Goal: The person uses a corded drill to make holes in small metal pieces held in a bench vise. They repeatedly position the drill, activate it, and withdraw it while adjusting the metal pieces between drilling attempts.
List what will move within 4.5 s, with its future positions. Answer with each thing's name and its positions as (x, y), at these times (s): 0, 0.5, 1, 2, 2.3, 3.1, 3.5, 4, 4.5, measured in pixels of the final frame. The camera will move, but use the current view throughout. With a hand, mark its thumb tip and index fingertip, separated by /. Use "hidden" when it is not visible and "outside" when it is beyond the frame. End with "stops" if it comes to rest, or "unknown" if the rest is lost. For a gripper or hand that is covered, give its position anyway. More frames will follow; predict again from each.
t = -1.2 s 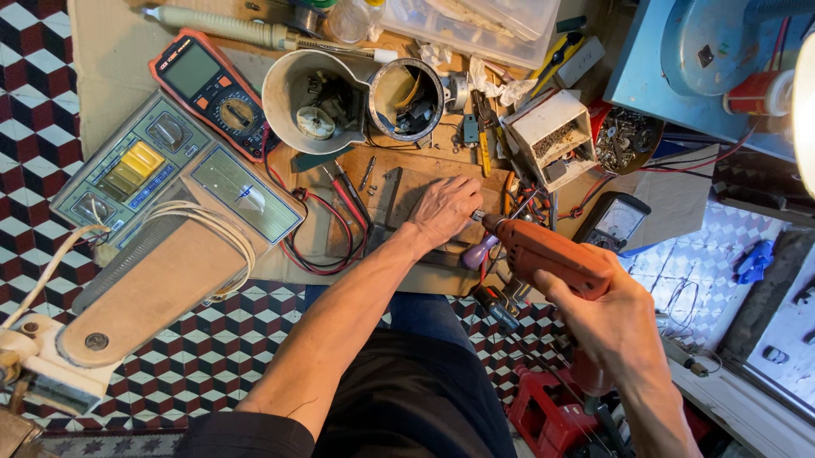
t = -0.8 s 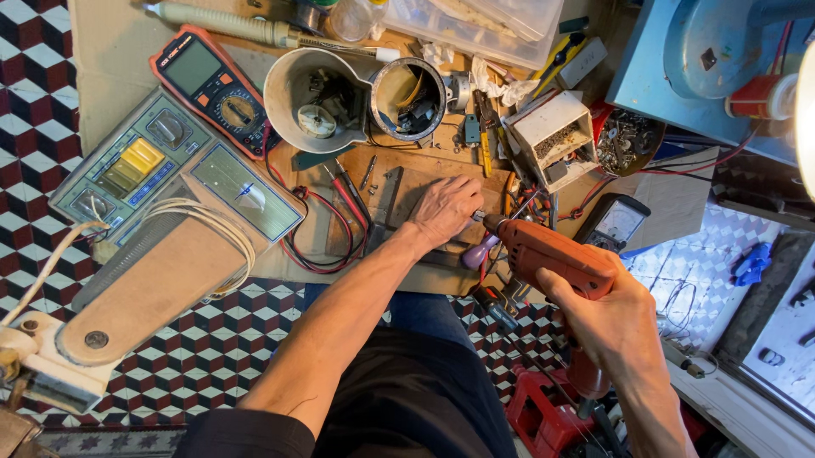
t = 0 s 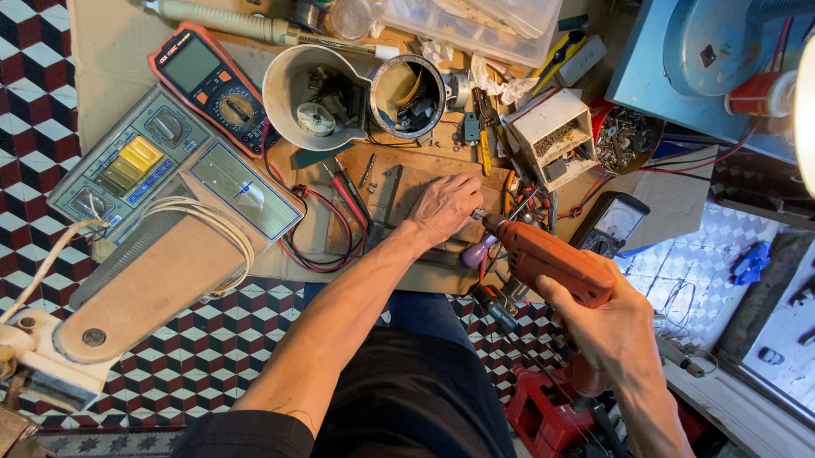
orange-red corded drill: (555, 263) (553, 261) (547, 267) (550, 263) (548, 260) (546, 253) (566, 276) (606, 301) (641, 306)
left hand: (469, 218)/(472, 206) (469, 218)/(471, 207) (468, 218)/(471, 205) (467, 216)/(470, 205) (469, 215)/(471, 205) (471, 211)/(470, 203) (455, 184)/(463, 173) (474, 177)/(469, 165) (570, 145)/(575, 143)
right hand: (545, 286)/(567, 262) (544, 283)/(563, 268) (537, 288)/(568, 261) (541, 283)/(570, 257) (538, 279)/(564, 255) (533, 278)/(562, 247) (560, 297)/(588, 266) (606, 324)/(623, 296) (651, 334)/(651, 295)

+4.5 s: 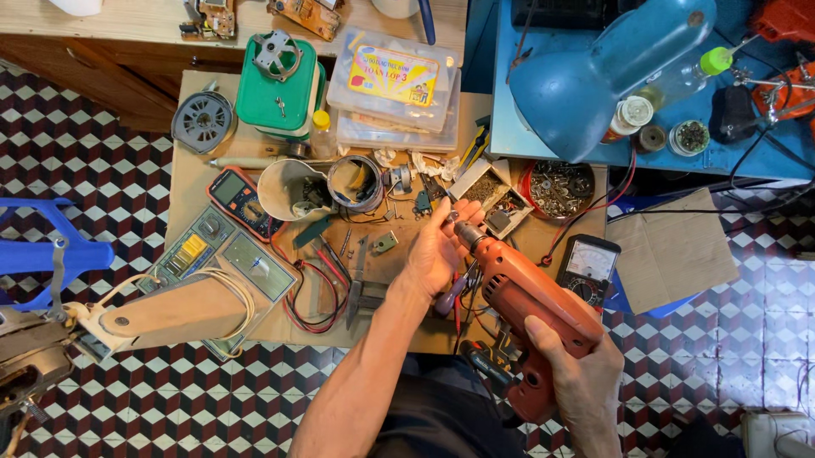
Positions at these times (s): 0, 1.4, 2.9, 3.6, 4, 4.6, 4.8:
orange-red corded drill: (532, 305) (529, 304) (516, 285) (518, 283) (515, 286) (508, 288) (506, 289)
left hand: (444, 199)/(467, 202) (411, 199)/(428, 203) (405, 180)/(423, 178) (410, 178)/(423, 174) (410, 180)/(422, 176) stops
right hand: (534, 324)/(554, 301) (586, 304)/(529, 283) (549, 287)/(519, 278) (546, 292)/(520, 280) (540, 296)/(521, 281) (522, 309)/(518, 293) (513, 309)/(515, 293)

